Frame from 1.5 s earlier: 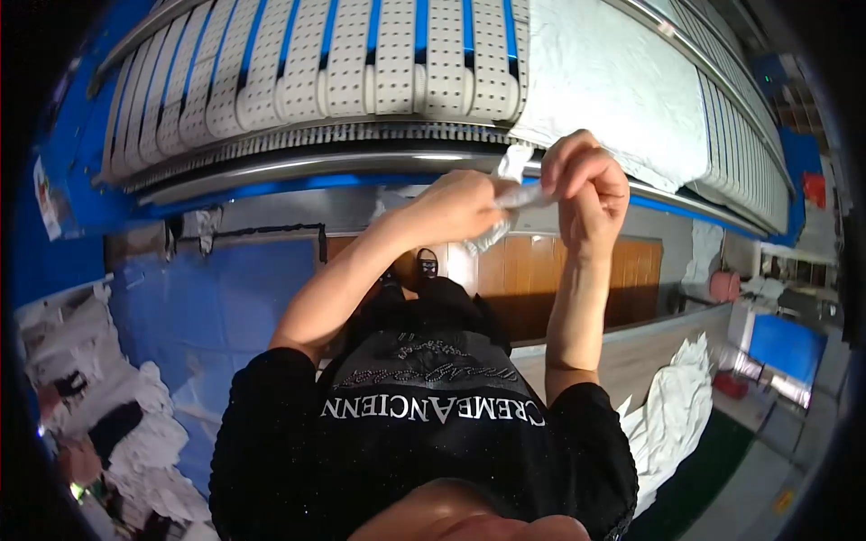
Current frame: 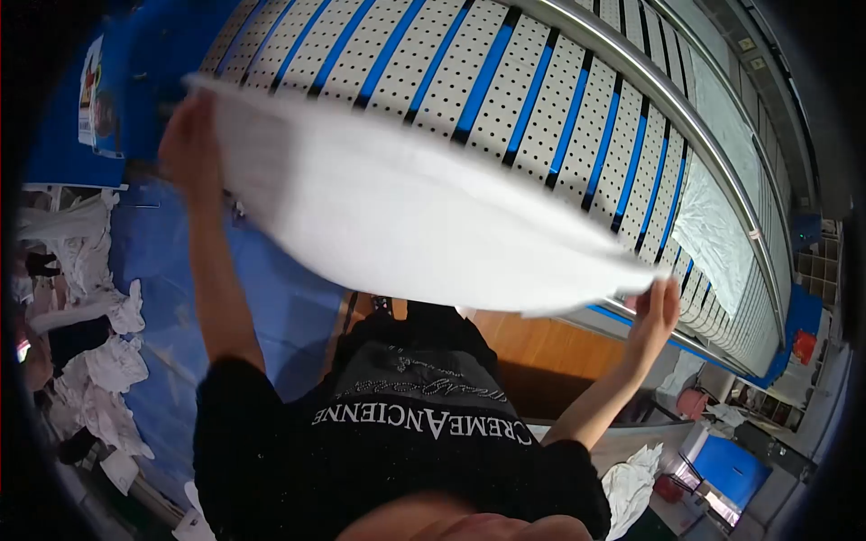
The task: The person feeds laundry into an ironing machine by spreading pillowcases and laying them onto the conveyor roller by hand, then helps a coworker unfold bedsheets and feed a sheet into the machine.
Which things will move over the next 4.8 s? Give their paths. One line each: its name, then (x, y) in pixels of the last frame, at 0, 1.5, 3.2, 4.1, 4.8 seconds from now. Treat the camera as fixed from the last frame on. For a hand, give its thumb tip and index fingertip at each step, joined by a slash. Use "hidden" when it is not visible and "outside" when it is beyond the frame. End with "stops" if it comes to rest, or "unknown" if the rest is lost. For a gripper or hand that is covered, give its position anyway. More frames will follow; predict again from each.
white pillowcase: (419, 210) (386, 190) (624, 71) stops
white pillowcase: hidden hidden (629, 429) (628, 225) (618, 274)
left hand: (202, 100)/(205, 98) (257, 219)/(261, 232) (610, 373)/(632, 364) (592, 73)/(572, 75) (515, 221)/(521, 211)
right hand: (664, 283)/(657, 277) (546, 332)/(546, 320) (640, 423)/(638, 412) (711, 342)/(717, 325) (701, 309)/(699, 298)

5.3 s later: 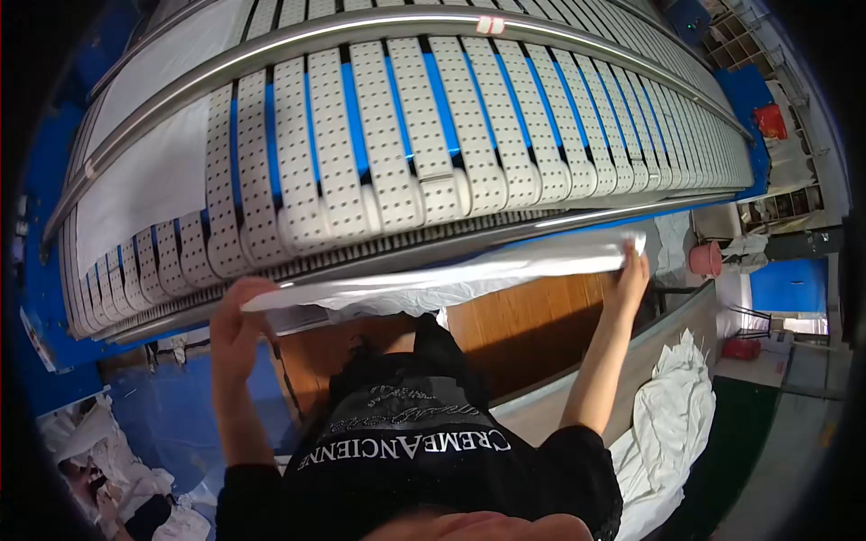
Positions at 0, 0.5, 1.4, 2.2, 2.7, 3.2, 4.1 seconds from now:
white pillowcase: (447, 280) (437, 162) (461, 148) stops
white pillowcase: hidden hidden hidden (575, 435) (555, 326) (323, 291) (225, 336)
left hand: (256, 302)/(272, 298) (267, 95)/(262, 113) (346, 282)/(346, 287) (426, 262)/(424, 253) (561, 290)/(561, 308) (259, 283)/(303, 254) (103, 393)/(111, 348)
right hand: (634, 241)/(629, 242) (589, 67)/(584, 71) (558, 255)/(552, 269) (553, 423)/(559, 432) (540, 374)/(577, 357) (430, 321)/(428, 306) (266, 263)/(272, 262)

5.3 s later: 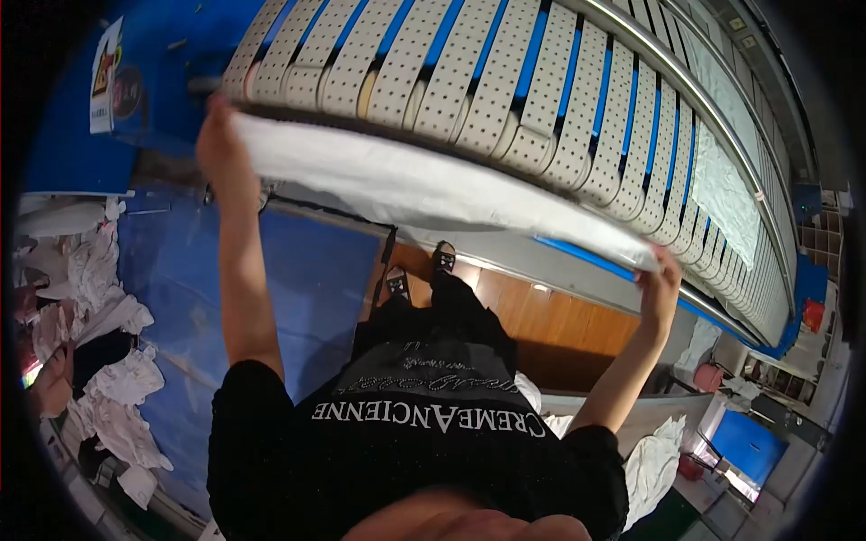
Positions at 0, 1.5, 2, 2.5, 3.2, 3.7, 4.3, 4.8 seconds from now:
white pillowcase: (433, 183) (562, 70) stops
white pillowcase: (530, 396) (530, 396) (623, 391) (698, 333) (770, 280) (767, 268) (772, 264) (766, 235)
left hand: (217, 108)/(233, 101) (466, 220)/(456, 226) (662, 290)/(656, 284) (718, 341)/(714, 333) (765, 272)/(761, 262) (760, 243)/(758, 239) (767, 244)/(769, 240) (776, 194)/(767, 192)
right hand: (651, 258)/(647, 246) (610, 273)/(614, 271) (645, 405)/(647, 428) (707, 353)/(712, 347) (785, 298)/(779, 291) (786, 277)/(779, 270) (791, 276)/(788, 274) (789, 245)/(785, 247)

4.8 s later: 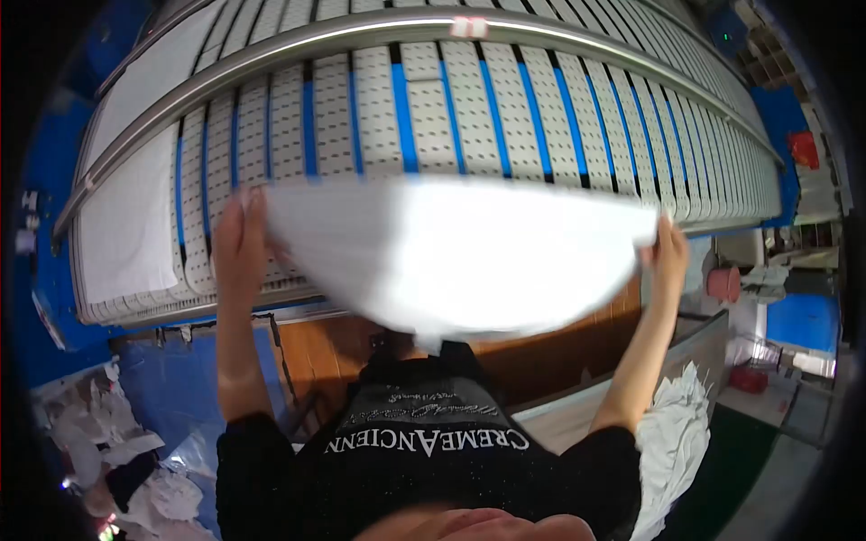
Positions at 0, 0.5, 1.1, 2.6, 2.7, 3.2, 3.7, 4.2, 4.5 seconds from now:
white pillowcase: (453, 254) (512, 77) stops
crumpled bundle of white laundry: hidden hidden hidden (400, 506) (394, 498) (441, 438) (501, 452) (442, 500) (442, 500)
left hand: (248, 202)/(263, 205) (283, 298)/(266, 297) (350, 329)/(347, 314) (426, 403)/(438, 396) (428, 408)/(441, 402) (437, 439)/(465, 439) (527, 503)/(540, 503) (454, 446)/(466, 440) (459, 413)/(464, 409)
right hand: (665, 220)/(654, 229) (636, 251)/(636, 250) (610, 417)/(607, 394) (401, 523)/outside (397, 517)/(400, 526) (435, 471)/(447, 479) (430, 518)/(414, 517) outside outside

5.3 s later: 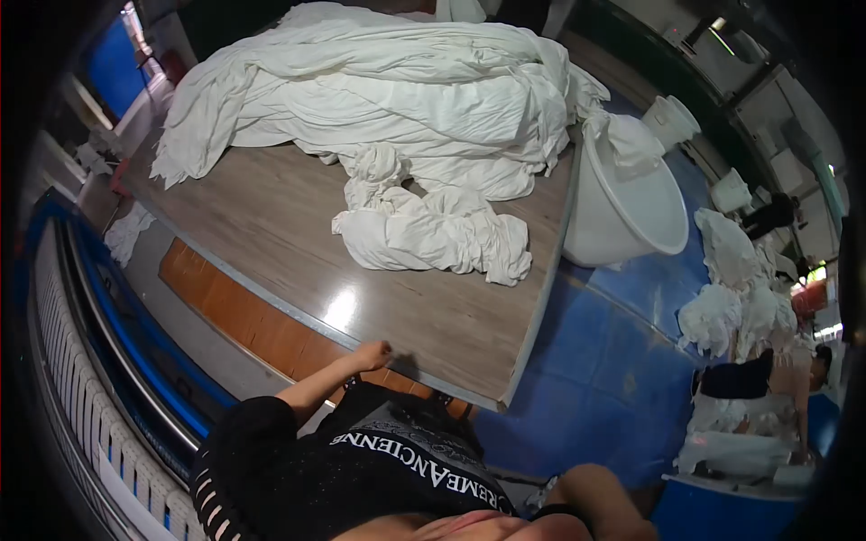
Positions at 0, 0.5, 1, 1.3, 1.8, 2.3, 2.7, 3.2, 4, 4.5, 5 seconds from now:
left hand: (392, 359)/(390, 353) (447, 400)/(443, 391) (415, 382)/(412, 380) (473, 373)/(466, 372) (735, 445)/(744, 442) (743, 275)/(743, 277) (705, 249)/(702, 244) (676, 213)/(668, 206) (674, 237)/(664, 230) (748, 253)/(757, 247) (752, 257)/(764, 251)
right hand: outside (735, 443)/(739, 431) (531, 400)/(532, 397) (554, 421)/(551, 425) (560, 466)/(561, 467) (606, 394)/(602, 399) (626, 330)/(623, 334) (655, 259)/(644, 265) (641, 269)/(638, 282) (651, 259)/(646, 273) (651, 262)/(642, 275)

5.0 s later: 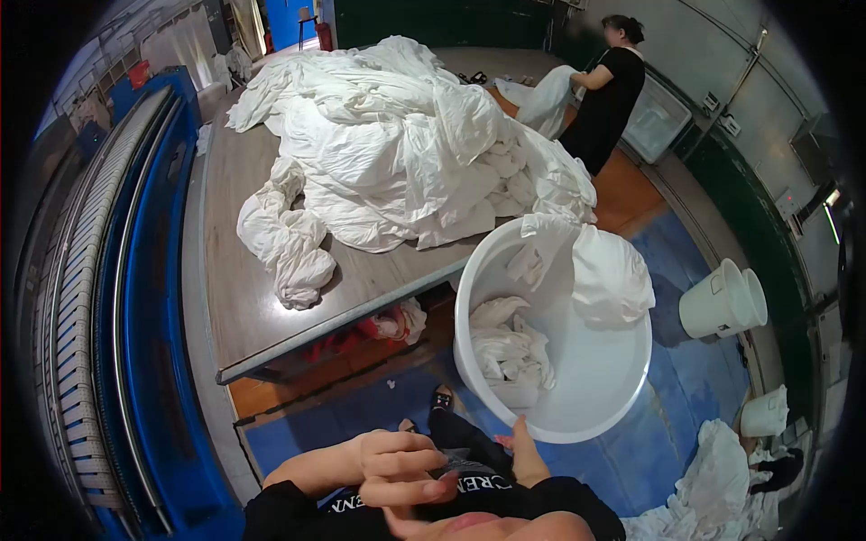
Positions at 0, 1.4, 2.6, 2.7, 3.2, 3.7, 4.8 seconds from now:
left hand: (443, 476)/(433, 484) (506, 435)/(496, 430) (631, 371)/(623, 371) (633, 365)/(629, 365) (653, 286)/(651, 290) (671, 235)/(667, 238) (645, 153)/(642, 155)
right hand: (509, 417)/(497, 427) (618, 475)/(612, 477) (697, 368)/(696, 371) (703, 334)/(701, 338) (701, 317)/(702, 319) (703, 267)/(703, 270) (679, 191)/(679, 192)

